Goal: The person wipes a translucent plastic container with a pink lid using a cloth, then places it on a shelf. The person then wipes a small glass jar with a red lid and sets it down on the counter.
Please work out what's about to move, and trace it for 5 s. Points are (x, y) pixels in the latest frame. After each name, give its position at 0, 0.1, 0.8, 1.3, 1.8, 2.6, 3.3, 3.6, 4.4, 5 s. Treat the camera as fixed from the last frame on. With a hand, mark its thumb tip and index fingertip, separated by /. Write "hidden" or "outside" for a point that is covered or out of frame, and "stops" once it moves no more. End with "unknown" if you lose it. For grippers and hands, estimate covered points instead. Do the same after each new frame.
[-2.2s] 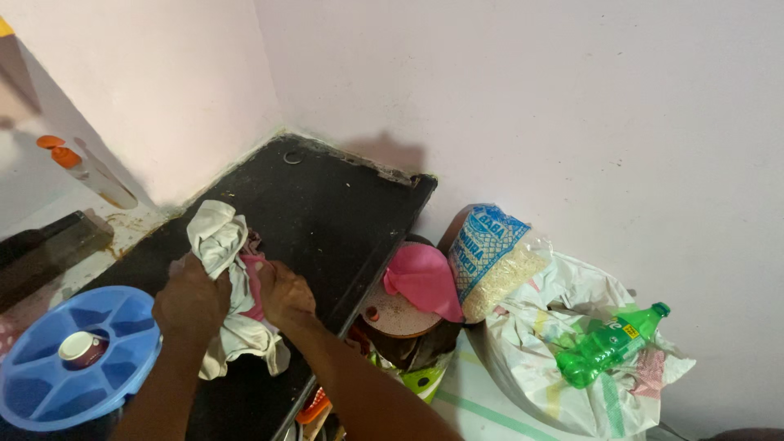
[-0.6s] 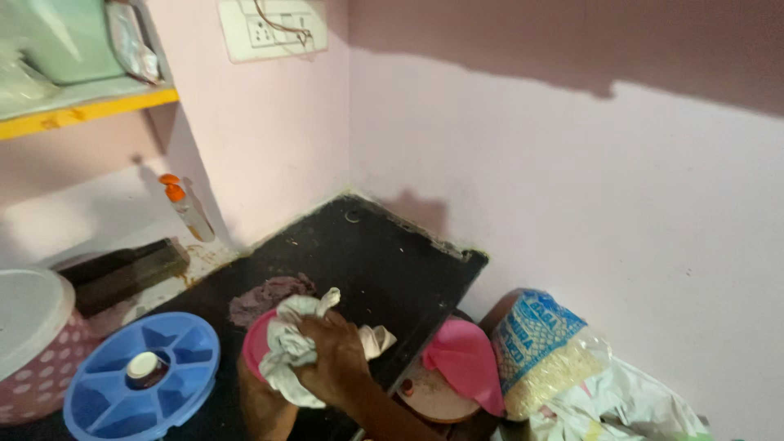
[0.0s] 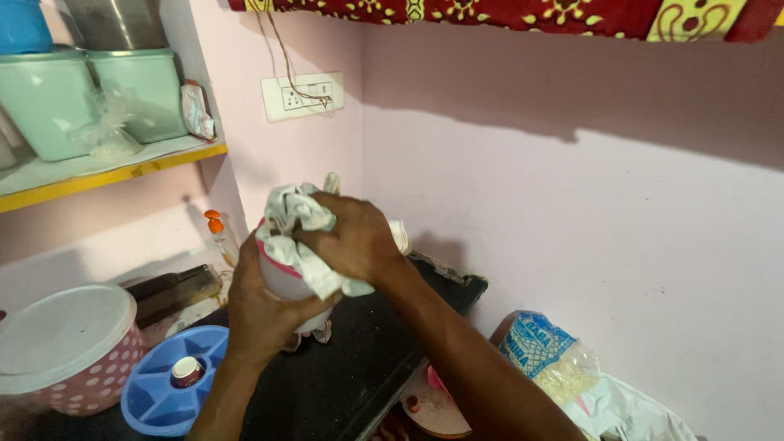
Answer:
translucent plastic container with pink lid: (294, 279) (298, 291) (311, 281) (311, 290) (288, 263) (270, 205) (285, 212) (323, 209) (285, 206) (291, 215)
white cloth: (304, 239) (291, 238) (313, 216) (314, 236) (404, 194) (351, 184) (366, 196) (392, 231) (358, 194) (380, 206)
left hand: (327, 290)/(263, 228) (323, 289)/(258, 232) (324, 290)/(283, 231) (318, 300)/(283, 238) (303, 274)/(268, 216) (286, 180)/(216, 134) (293, 193)/(230, 129) (310, 205)/(247, 127) (301, 206)/(269, 150) (276, 208)/(264, 161)
right hand: (286, 242)/(294, 201) (283, 243)/(291, 198) (272, 219)/(280, 198) (307, 227)/(300, 197) (399, 163)/(381, 148) (345, 182)/(349, 150) (364, 171)/(348, 153) (400, 187)/(389, 163) (362, 201)/(368, 176) (374, 170)/(365, 153)

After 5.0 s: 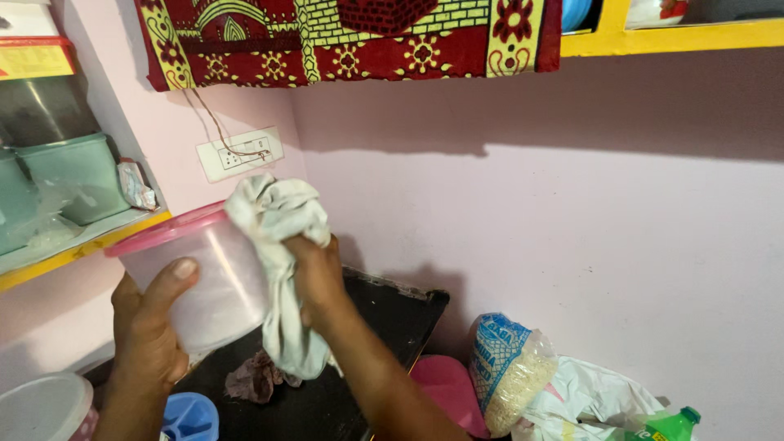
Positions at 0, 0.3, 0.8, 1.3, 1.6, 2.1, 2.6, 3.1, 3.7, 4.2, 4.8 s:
translucent plastic container with pink lid: (200, 276) (194, 284) (197, 275) (192, 259) (196, 275) (186, 232) (222, 281) (205, 280) (197, 286) (202, 262) (202, 250)
white cloth: (282, 251) (271, 248) (252, 260) (255, 245) (272, 261) (214, 277) (300, 275) (293, 265) (273, 269) (267, 336) (260, 364)
left hand: (187, 272)/(175, 230) (168, 267)/(180, 231) (212, 265)/(158, 223) (200, 242)/(144, 202) (199, 256)/(160, 213) (190, 249)/(150, 208) (202, 265)/(148, 224) (204, 275)/(162, 217) (191, 275)/(160, 227) (196, 269)/(130, 217) (244, 260)/(125, 204)
right hand: (268, 223)/(262, 208) (250, 264)/(265, 230) (249, 274)/(272, 230) (246, 238)/(259, 212) (255, 252)/(274, 224) (239, 288)/(254, 241) (296, 235)/(290, 214) (285, 216)/(273, 203) (263, 238)/(266, 218) (278, 246)/(256, 236) (273, 289)/(244, 283)

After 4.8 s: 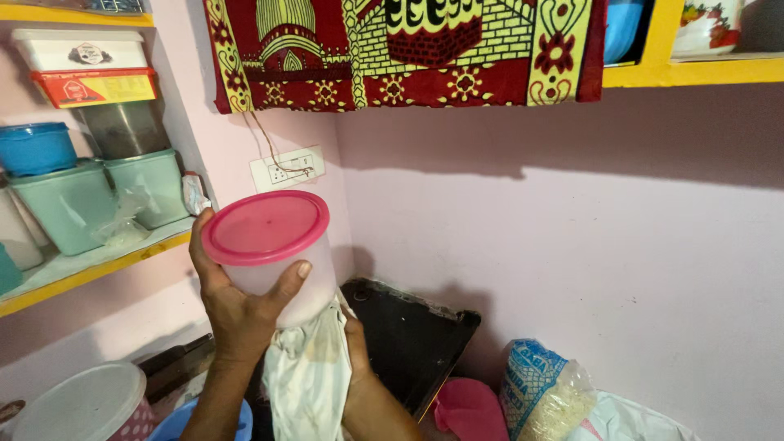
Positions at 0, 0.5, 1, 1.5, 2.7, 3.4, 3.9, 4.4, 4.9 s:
translucent plastic container with pink lid: (272, 257) (320, 286) (300, 318) (297, 325) (284, 333) (302, 359) (300, 342) (266, 288) (265, 282)
white cloth: (307, 367) (367, 222) (315, 261) (298, 288) (322, 305) (270, 300) (324, 274) (326, 291) (320, 292)
left hand: (307, 269)/(214, 213) (348, 297)/(272, 222) (332, 321)/(278, 260) (335, 327)/(277, 273) (317, 341)/(245, 280) (333, 359)/(308, 306) (313, 340)/(275, 286) (288, 289)/(247, 250) (292, 278)/(247, 246)
right hand: (324, 298)/(298, 291) (349, 226)/(350, 211) (293, 260)/(289, 237) (275, 270)/(270, 255) (278, 267)/(280, 256) (268, 327)/(257, 291) (309, 259)/(308, 261) (317, 238)/(297, 239) (323, 248)/(304, 245)

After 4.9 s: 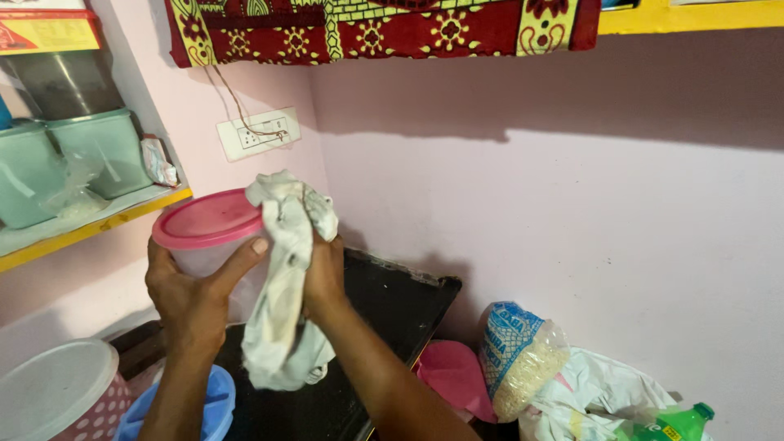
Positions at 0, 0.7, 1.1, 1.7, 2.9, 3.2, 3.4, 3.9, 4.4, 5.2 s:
translucent plastic container with pink lid: (223, 254) (241, 258) (257, 262) (256, 267) (269, 227) (257, 232) (289, 234) (260, 260) (256, 266) (284, 258)
white cloth: (287, 263) (315, 276) (321, 276) (312, 280) (309, 347) (320, 331) (343, 327) (359, 271) (248, 286) (334, 295)
left hand: (253, 248)/(200, 214) (239, 246)/(197, 198) (288, 257)/(209, 203) (246, 256)/(237, 227) (288, 241)/(226, 197) (296, 247)/(202, 204) (304, 271)/(217, 195) (296, 296)/(195, 198) (281, 287)/(245, 231) (293, 283)/(218, 205)
right hand: (288, 215)/(266, 212) (320, 216)/(296, 212) (333, 233)/(319, 217) (319, 236)/(315, 221) (274, 257)/(248, 254) (318, 243)/(296, 240) (322, 256)/(300, 254) (348, 218)/(338, 207) (244, 299)/(237, 261) (340, 213)/(312, 212)

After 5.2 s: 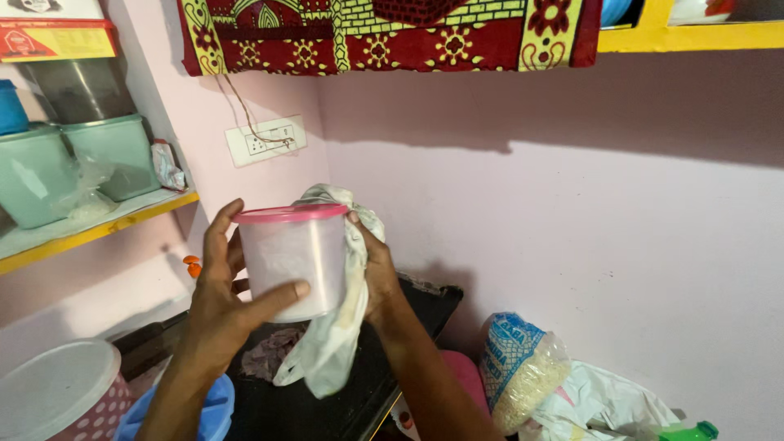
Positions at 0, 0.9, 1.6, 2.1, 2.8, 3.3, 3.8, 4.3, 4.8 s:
translucent plastic container with pink lid: (294, 262) (292, 250) (270, 254) (250, 259) (259, 256) (261, 269) (282, 266) (282, 254) (285, 260)
white cloth: (341, 300) (335, 261) (316, 274) (290, 262) (301, 266) (296, 276) (331, 285) (350, 294) (348, 305)
left hand: (302, 287)/(232, 210) (314, 299)/(264, 199) (297, 302)/(238, 199) (282, 304)/(227, 202) (283, 305)/(230, 201) (289, 307)/(245, 205) (298, 327)/(241, 214) (297, 310)/(231, 204) (310, 320)/(229, 217)
right hand: (348, 220)/(321, 219) (316, 227)/(313, 219) (297, 223)/(297, 213) (276, 245)/(273, 223) (280, 231)/(281, 220) (291, 258)/(292, 237) (315, 245)/(317, 228) (328, 232)/(329, 218) (325, 244)/(323, 235)

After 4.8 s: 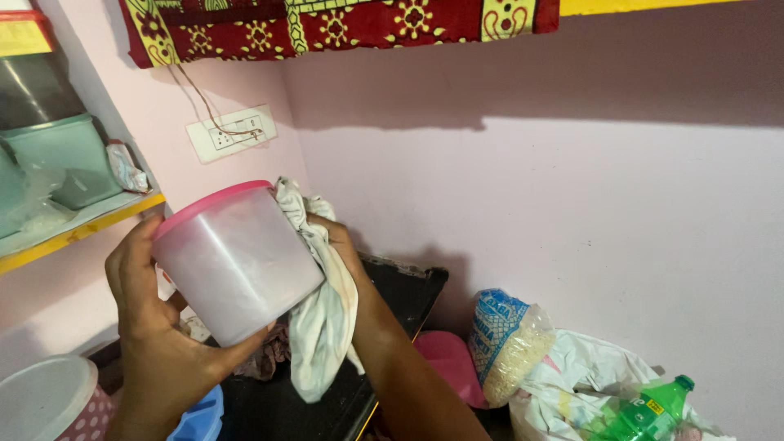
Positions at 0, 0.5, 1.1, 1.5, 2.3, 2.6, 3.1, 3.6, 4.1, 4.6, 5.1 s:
translucent plastic container with pink lid: (238, 262) (244, 255) (240, 246) (218, 253) (235, 244) (250, 253) (207, 249) (154, 245) (220, 271) (285, 224) (543, 84)
white cloth: (321, 300) (330, 282) (306, 333) (233, 268) (307, 337) (280, 367) (279, 275) (252, 331) (247, 386) (247, 386) hidden
left hand: (272, 324)/(165, 220) (264, 321)/(158, 203) (277, 313)/(155, 205) (250, 315)/(158, 205) (273, 304)/(145, 212) (286, 315)/(171, 232) (243, 309)/(133, 236) (215, 292)/(70, 241) (255, 312)/(138, 249) (312, 271)/(200, 186) (523, 203)/outside
right hand: (290, 239)/(288, 229) (309, 234)/(304, 225) (305, 237)/(297, 228) (248, 268)/(237, 244) (273, 255)/(270, 245) (275, 248)/(271, 238) (288, 227)/(287, 213) (266, 267)/(264, 250) (262, 336)/(259, 334) (321, 244)/(347, 160) (540, 136)/outside

